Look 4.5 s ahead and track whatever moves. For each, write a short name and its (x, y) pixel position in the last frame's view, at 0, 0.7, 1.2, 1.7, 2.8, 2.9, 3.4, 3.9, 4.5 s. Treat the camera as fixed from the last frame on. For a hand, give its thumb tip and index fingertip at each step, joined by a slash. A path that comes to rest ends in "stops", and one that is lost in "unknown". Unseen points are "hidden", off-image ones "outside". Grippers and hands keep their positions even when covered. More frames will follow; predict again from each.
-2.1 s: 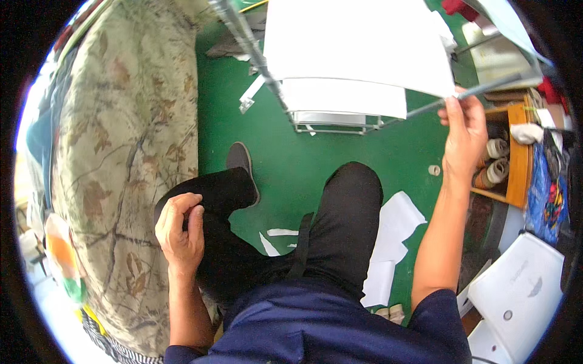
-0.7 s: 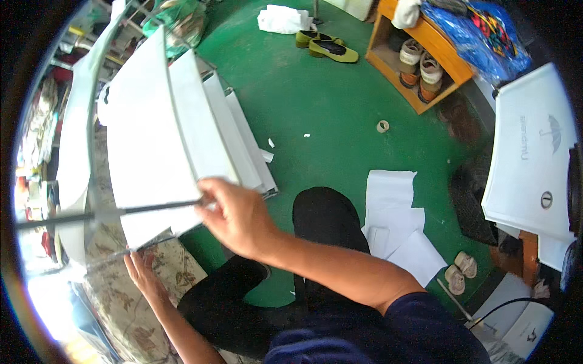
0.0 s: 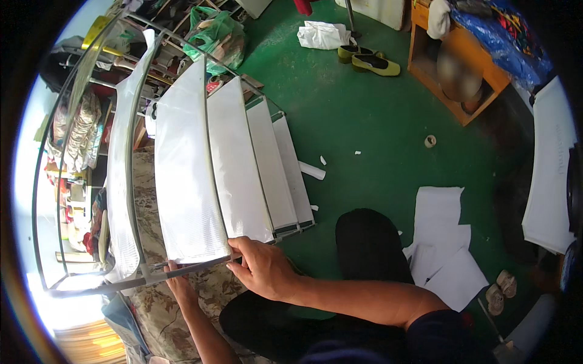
metal shoe rack with white-lined shelves: (178, 159) (178, 164) (180, 156) (201, 139) (289, 81) stops
left hand: (167, 262)/(171, 255) (165, 260)/(172, 258) (171, 251)/(175, 245) (205, 240)/(197, 228) (235, 283)/(223, 268) (236, 286)/(222, 270) (251, 279)/(246, 262) (217, 292)/(215, 285) (156, 328)/(155, 323)
right hand: (232, 266)/(233, 244) (225, 276)/(228, 254) (228, 268)/(233, 245) (280, 202)/(290, 184) (407, 161)/(406, 163) (385, 191)/(387, 192) (307, 226)/(309, 227) (262, 284)/(269, 280) (188, 274)/(198, 271)

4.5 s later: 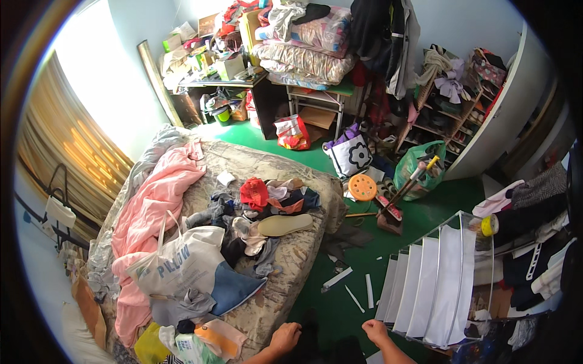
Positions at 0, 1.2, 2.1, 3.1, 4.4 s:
left hand: (300, 333)/(299, 328) (293, 294)/(293, 288) (297, 284)/(299, 277) (313, 277)/(317, 274) (334, 319)/(336, 318)
right hand: (363, 325)/(364, 326) (389, 336)/(387, 337) (371, 339)/(370, 340) (331, 361)/(329, 363) (267, 359)/(263, 356)

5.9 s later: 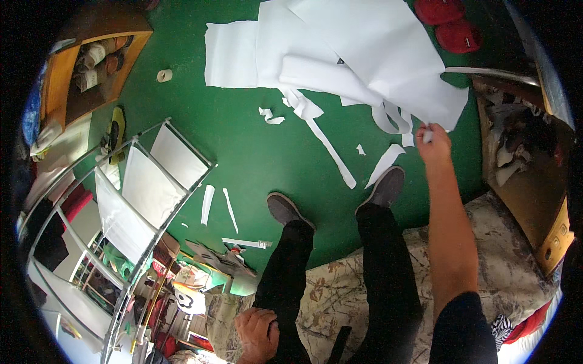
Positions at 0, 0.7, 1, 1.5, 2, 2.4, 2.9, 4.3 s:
large white liner sheet: (396, 59) (401, 129) (417, 131) stops
black utility knife blade: (341, 62) (341, 62) (341, 62) (354, 43) (335, 42) (345, 34) hidden hidden
left hand: (276, 324)/(275, 317) (278, 324)/(278, 318) (273, 324)/(274, 317) (271, 327)/(270, 320) (288, 324)/(286, 319) (285, 330)/(283, 323) (283, 329)/(279, 323) (95, 334)/(103, 320)
right hand: (430, 122)/(428, 120) (438, 181)/(451, 180) (361, 56)/(372, 63) (352, 52)/(361, 56) (362, 84)/(373, 83) (341, 42)/(362, 41) (358, 41)/(357, 44) outside

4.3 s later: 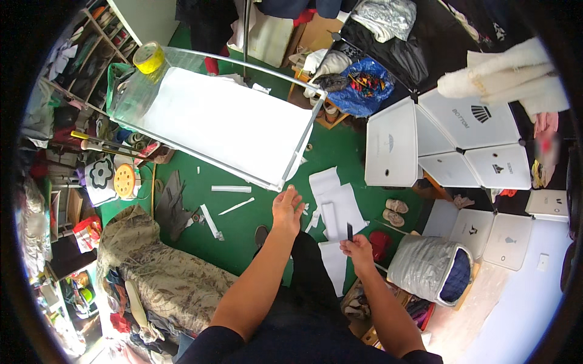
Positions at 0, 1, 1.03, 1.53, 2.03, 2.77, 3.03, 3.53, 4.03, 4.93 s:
metal shoe rack with white-lined shelves: (223, 123) (226, 136) (226, 136) (216, 147) (230, 152) (226, 159) (229, 165) stops
left hand: (290, 185)/(290, 190) (282, 189)/(277, 189) (281, 190)/(276, 189) (247, 215)/(245, 212) (248, 216)/(253, 214) (250, 217)/(257, 215) stops
right hand: (346, 241)/(347, 240) (307, 122)/(312, 124) (308, 123)/(312, 126) (296, 152)/(303, 158) (296, 154)/(300, 153) (300, 186)/(298, 181) (262, 202)/(263, 199) (256, 204)/(257, 203) (254, 205)/(257, 205) (259, 198)/(262, 198)

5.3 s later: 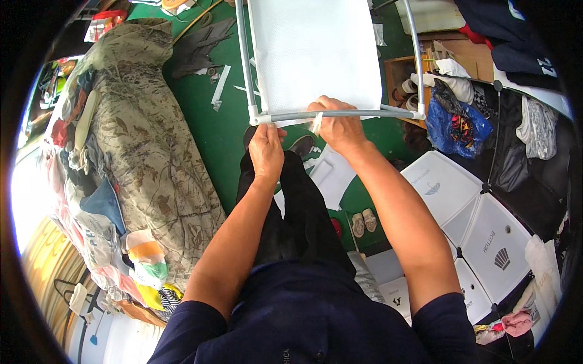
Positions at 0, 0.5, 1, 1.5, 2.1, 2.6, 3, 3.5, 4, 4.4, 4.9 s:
narrow white liner strip: (287, 124) (290, 122) (296, 122) (299, 122) (305, 122) (311, 121) (314, 121) (320, 125) (328, 135) (330, 139) (390, 125)
left hand: (271, 122)/(279, 131) (271, 123)/(277, 131) (271, 123)/(276, 132) (271, 124)/(276, 132) (272, 125)/(277, 133) (274, 129)/(279, 137) (274, 129)/(277, 139) (276, 138)/(278, 147) (286, 160)/(285, 167) (297, 167)/(291, 171) (316, 152)/(310, 143)
right hand: (318, 114)/(317, 113) (331, 111)/(334, 114) (353, 112)/(353, 113) (365, 113)/(364, 111) (378, 118)/(375, 113) (385, 117)/(382, 111) (389, 117)/(388, 110) (392, 117)/(390, 112) (387, 123)/(389, 119) (357, 120)/(358, 119) (378, 121)/(380, 119)

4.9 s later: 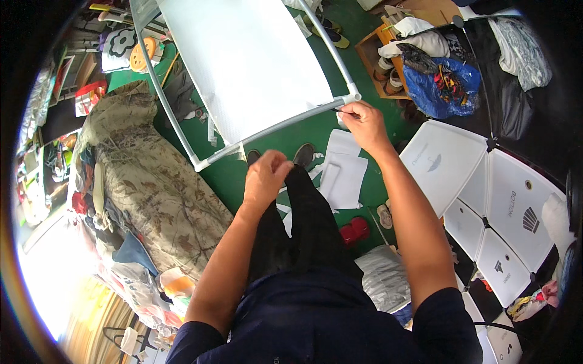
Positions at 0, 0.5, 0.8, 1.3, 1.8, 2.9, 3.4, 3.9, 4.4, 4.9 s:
metal shoe rack with white-lined shelves: (251, 64) (257, 62) (244, 57) (241, 48) (255, 84) stops
black utility knife blade: (344, 111) (353, 110) (338, 112) (331, 113) (338, 117) hidden hidden hidden hidden hidden
narrow white liner strip: (342, 120) (342, 120) (342, 120) (342, 120) (342, 123) (341, 122) (341, 121) (342, 121) (343, 120) (340, 138)
left hand: (289, 166)/(283, 159) (272, 130)/(274, 124) (278, 125)/(277, 123) (285, 128)/(285, 120) (327, 110)/(330, 109) (335, 107)/(336, 110) (334, 109)/(333, 109) (332, 108)/(330, 108) (333, 107)/(332, 106) (336, 134)/(338, 134)
right hand: (342, 115)/(343, 112) (348, 113)/(349, 110) (340, 116)/(341, 114) (337, 121)/(336, 119) (341, 127)/(339, 122) (345, 106)/(343, 101) (349, 104)/(348, 100) (350, 102)/(349, 99) (346, 104)/(343, 100) (355, 108)/(355, 105)

